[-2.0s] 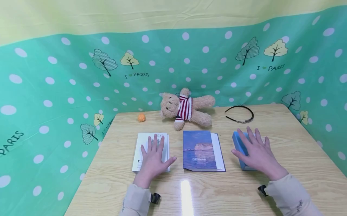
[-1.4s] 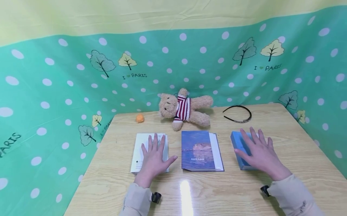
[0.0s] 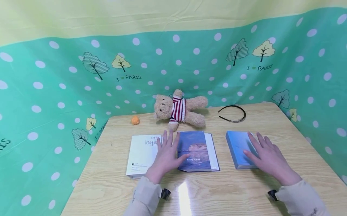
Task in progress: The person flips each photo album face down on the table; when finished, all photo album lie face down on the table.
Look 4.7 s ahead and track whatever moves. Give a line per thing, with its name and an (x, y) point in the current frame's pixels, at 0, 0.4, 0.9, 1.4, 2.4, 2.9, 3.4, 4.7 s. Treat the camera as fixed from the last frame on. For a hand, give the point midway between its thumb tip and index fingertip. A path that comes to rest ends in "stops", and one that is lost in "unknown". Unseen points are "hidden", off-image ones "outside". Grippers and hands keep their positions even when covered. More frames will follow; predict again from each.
left hand: (182, 144) (189, 145) (202, 149) (217, 155) (233, 161) (241, 158) (241, 155) (242, 153)
right hand: (247, 143) (249, 144) (251, 146) (253, 147) (255, 148) (256, 149) (257, 150) (262, 148)

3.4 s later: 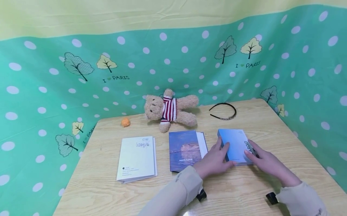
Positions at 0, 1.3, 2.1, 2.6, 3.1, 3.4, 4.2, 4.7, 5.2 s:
right hand: (248, 147) (252, 144) (254, 144) (254, 143) (255, 141) (257, 141) (259, 138) stops

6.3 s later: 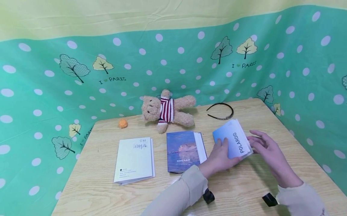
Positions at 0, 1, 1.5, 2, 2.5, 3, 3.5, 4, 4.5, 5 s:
light blue Polaroid photo album: (232, 140) (226, 140) (225, 140) (228, 141) (229, 142) (228, 142) (228, 143) (231, 144) stops
left hand: (233, 148) (237, 145) (233, 144) (230, 142) (225, 143) (224, 144) (221, 147) (221, 150) stops
right hand: (251, 135) (239, 141) (236, 145) (237, 146) (238, 147) stops

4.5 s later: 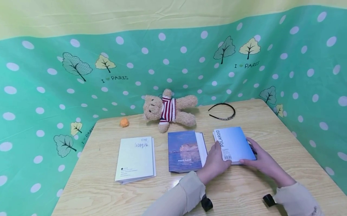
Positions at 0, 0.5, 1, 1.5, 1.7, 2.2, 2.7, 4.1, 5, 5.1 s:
left hand: (223, 151) (223, 152) (224, 152) (223, 156) (222, 156) (213, 154) (195, 151) (176, 153) (181, 155) (181, 154)
right hand: (243, 149) (242, 149) (242, 149) (240, 149) (241, 147) (234, 143) (224, 144) (200, 154) (200, 150) (201, 150)

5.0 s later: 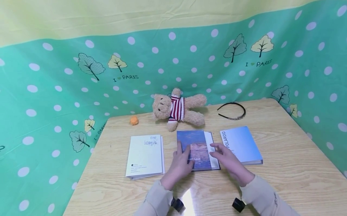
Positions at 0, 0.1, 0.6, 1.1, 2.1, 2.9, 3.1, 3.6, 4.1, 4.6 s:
left hand: (190, 154) (189, 153) (191, 154) (190, 154) (192, 153) (203, 149) (205, 148) (205, 146) (197, 144) (194, 142)
right hand: (209, 150) (210, 149) (211, 148) (212, 146) (217, 142) (217, 139) (216, 139) (213, 139) (209, 141) (203, 147)

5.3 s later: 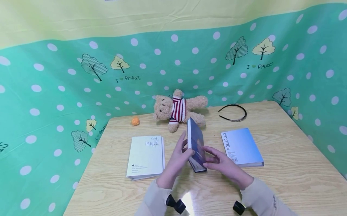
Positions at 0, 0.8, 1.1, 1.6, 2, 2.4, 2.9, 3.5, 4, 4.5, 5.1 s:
left hand: (187, 142) (182, 144) (182, 142) (182, 145) (182, 148) (181, 150) (181, 152) (180, 154) (181, 156) (171, 153) (153, 150)
right hand: (202, 156) (204, 156) (204, 156) (206, 156) (205, 156) (205, 156) (205, 157) (205, 158) (205, 159) (202, 155) (189, 154)

